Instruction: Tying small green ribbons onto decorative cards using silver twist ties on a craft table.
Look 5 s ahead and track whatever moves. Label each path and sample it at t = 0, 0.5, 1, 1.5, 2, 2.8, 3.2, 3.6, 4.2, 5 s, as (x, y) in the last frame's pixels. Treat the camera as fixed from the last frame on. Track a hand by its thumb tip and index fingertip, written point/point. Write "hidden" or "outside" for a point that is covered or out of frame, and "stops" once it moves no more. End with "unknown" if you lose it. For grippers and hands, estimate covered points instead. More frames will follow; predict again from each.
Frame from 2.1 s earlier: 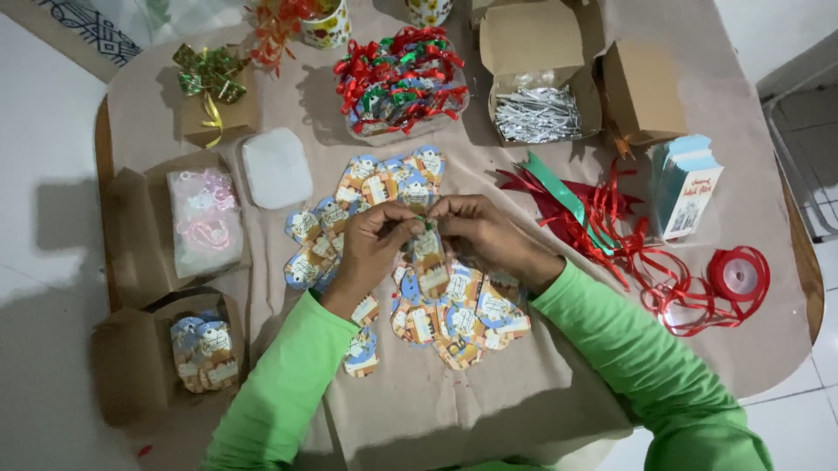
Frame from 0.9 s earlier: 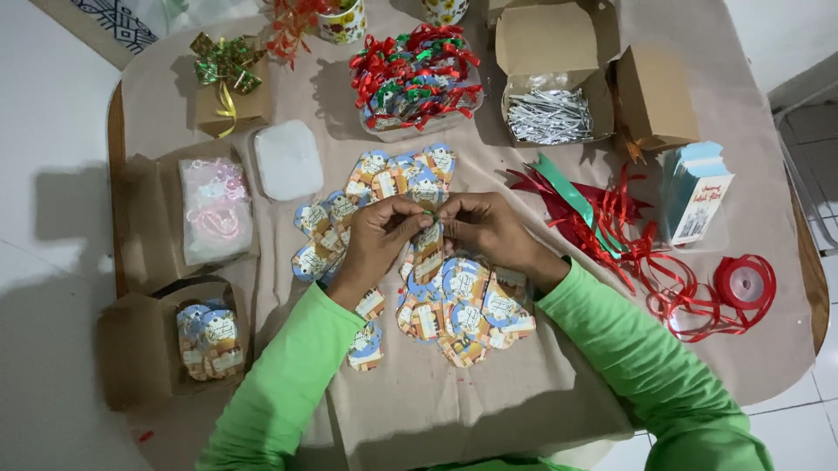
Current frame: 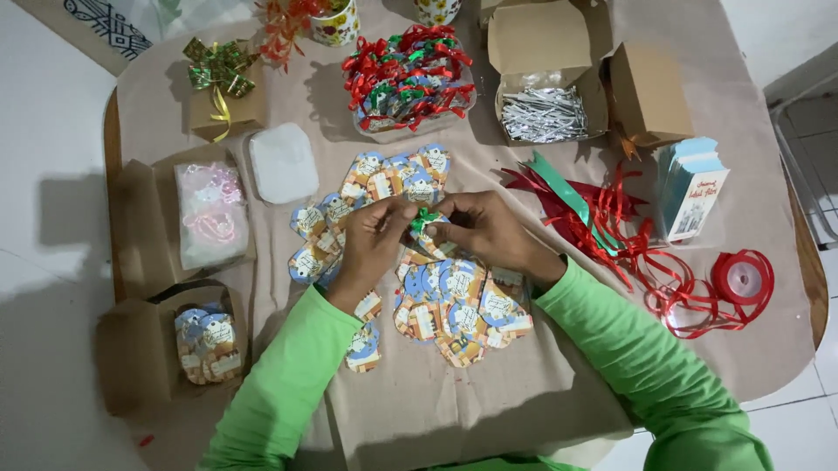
wrapped decorative card with green bow: (427, 235) (430, 230) (438, 229) (451, 53) (444, 61) (445, 73) stops
left hand: (412, 205)/(416, 217) (428, 217)/(425, 218) (431, 218)/(428, 207) (426, 214)/(432, 203) (423, 213)/(431, 208) (422, 214)/(432, 209) (425, 213)/(433, 206) (429, 217)/(436, 214) (434, 223)/(439, 218) (435, 224)/(439, 219)
right hand: (424, 230)/(428, 228) (428, 223)/(432, 222) (438, 222)/(431, 218) (473, 44)/(480, 44) (474, 50)/(458, 29) (462, 41)/(454, 38) (553, 137)/(550, 133) (590, 188)/(581, 193) (607, 234)/(594, 240) (608, 240)/(603, 254)

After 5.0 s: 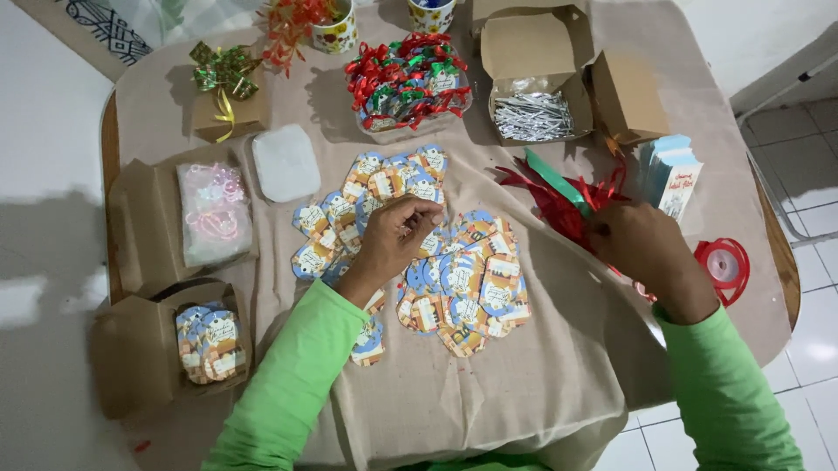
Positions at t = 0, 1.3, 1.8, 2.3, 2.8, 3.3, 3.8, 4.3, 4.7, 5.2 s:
small green ribbon: hidden (610, 168) (578, 175) (509, 222) (440, 205) (439, 199) (432, 219) (430, 216) (439, 217) (421, 220)
left hand: (437, 217)/(441, 213) (438, 217)/(441, 214) (439, 218)/(441, 214) (443, 230)/(446, 210) (432, 214)/(437, 223) (430, 210)/(436, 219) (433, 219)/(435, 224) (424, 215)/(433, 215) (427, 221)/(435, 217) (414, 213)/(422, 208)
right hand: (598, 231)/(594, 245) (647, 167)/(646, 155) (627, 178)/(623, 164) (545, 210)/(538, 209) (481, 199)/(479, 195) (475, 206)/(457, 186) (450, 225)/(443, 218) (438, 214)/(434, 216) (437, 210)/(434, 208) (433, 222)/(427, 220)

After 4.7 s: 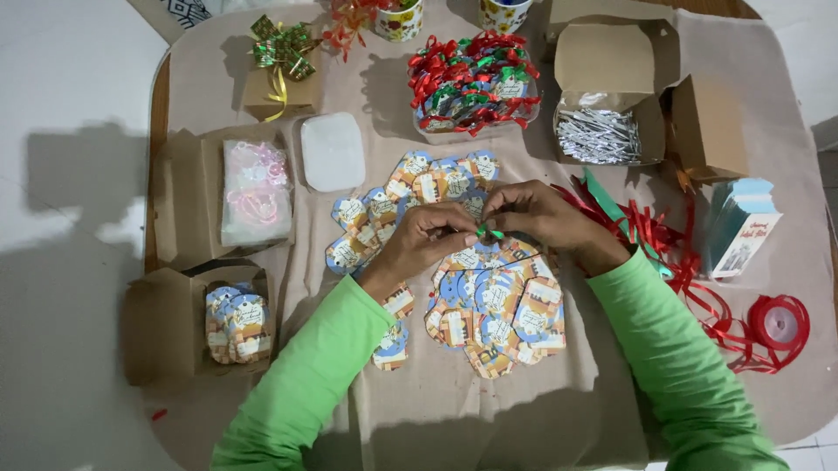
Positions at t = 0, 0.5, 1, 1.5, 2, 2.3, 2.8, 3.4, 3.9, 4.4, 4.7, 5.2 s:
small green ribbon: (487, 233) (467, 234) (472, 224) (466, 216) (475, 195) (471, 198) (472, 208) (471, 219) (468, 216) (471, 222) (468, 228) (466, 201)
left hand: (476, 237)/(485, 234) (462, 225)/(471, 221) (468, 217)/(470, 209) (461, 209)/(467, 203) (472, 216)/(472, 207) (469, 214)/(469, 210) (469, 216)/(469, 207) (464, 215)/(469, 204) (463, 213)/(466, 206) (467, 218)/(468, 211) (468, 227)/(472, 220) (466, 218)/(466, 219)
right hand: (485, 225)/(482, 222) (480, 237)/(474, 234) (481, 229)/(480, 224) (474, 224)/(475, 219) (481, 209)/(478, 202) (473, 218)/(471, 191) (477, 218)/(475, 180) (483, 216)/(474, 181) (478, 220)/(468, 197) (475, 235)/(476, 225) (481, 235)/(483, 231) (481, 222)/(474, 209)

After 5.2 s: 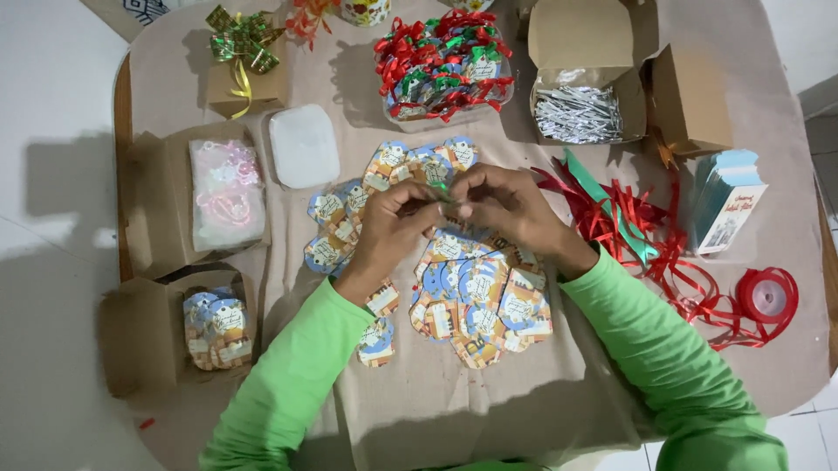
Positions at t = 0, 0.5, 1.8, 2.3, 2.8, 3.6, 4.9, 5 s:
small green ribbon: (441, 192) (445, 194) (451, 222) (460, 231) (461, 232) (453, 208) stops
left hand: (443, 210)/(443, 211) (447, 213)/(440, 217) (450, 225)/(457, 216) (452, 222)/(458, 215) (455, 226)/(460, 217) (444, 212)/(446, 210) stops
right hand: (457, 214)/(450, 200) (454, 208)/(453, 205) (458, 225)/(458, 216) (462, 225)/(461, 206) (465, 224)/(461, 202) (605, 108)/(598, 99) (622, 104)/(614, 103) (626, 105)/(614, 99)

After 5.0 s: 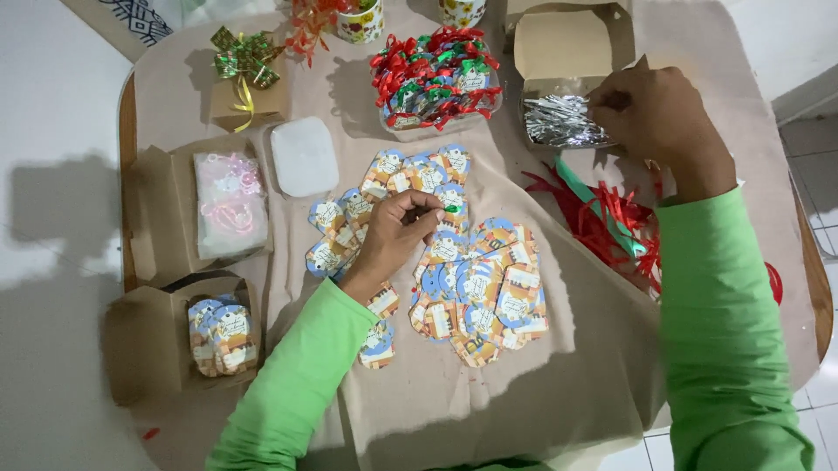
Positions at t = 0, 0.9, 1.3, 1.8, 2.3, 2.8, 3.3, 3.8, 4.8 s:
small green ribbon: (450, 209) (444, 202) (437, 191) (438, 190) (431, 189) (433, 190) (432, 203) hidden hidden
silver twist tie: (585, 99) (464, 195) (439, 196) (440, 197) (438, 197) (435, 198) (431, 200) hidden hidden
left hand: (441, 214)/(441, 212) (435, 208)/(437, 203) (427, 200)/(428, 197) (430, 200)/(428, 196) (419, 195)/(420, 191) (423, 196)/(423, 190) (428, 200)/(427, 197) (438, 213)/(437, 201) (431, 205)/(439, 193)
right hand: (607, 111)/(596, 105) (490, 187)/(480, 180) (453, 193)/(455, 186) (449, 201)/(450, 197) (551, 124)/(540, 120) (438, 201)/(436, 191) (436, 205)/(433, 190) (441, 207)/(434, 202) (442, 209)/(436, 204)

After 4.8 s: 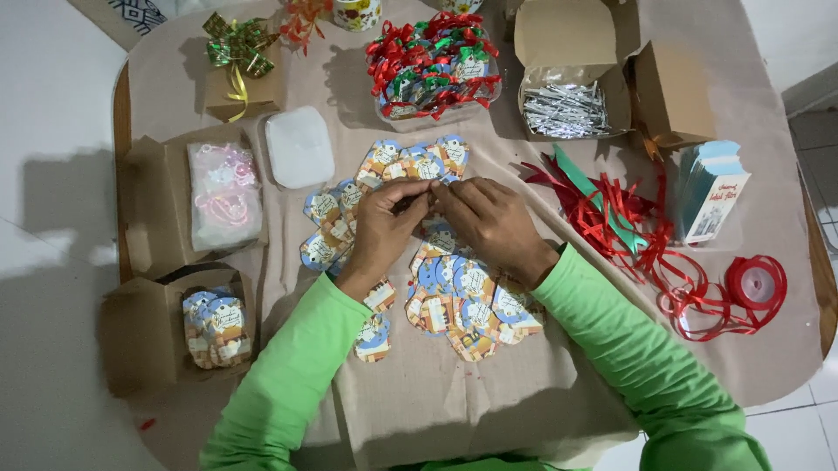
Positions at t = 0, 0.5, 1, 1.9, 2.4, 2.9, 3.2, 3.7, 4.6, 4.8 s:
silver twist tie: hidden hidden hidden (454, 216) (444, 191) (436, 203) (438, 197) (441, 186) (439, 191) (436, 193)
left hand: (429, 195)/(437, 184) (430, 200)/(437, 191) (428, 205)/(428, 206) (434, 205)/(447, 207) (426, 208)/(436, 212) (426, 203)/(438, 197) (436, 203)/(443, 195) (427, 195)/(433, 186) stops
right hand: (439, 200)/(433, 195) (447, 194)/(445, 193) (438, 209)/(444, 206) (449, 191)/(458, 210) (438, 209)/(430, 201) (439, 205)/(444, 202) (443, 197)/(446, 214) (436, 203)/(434, 194) (436, 193)/(431, 190) (441, 195)/(437, 196)

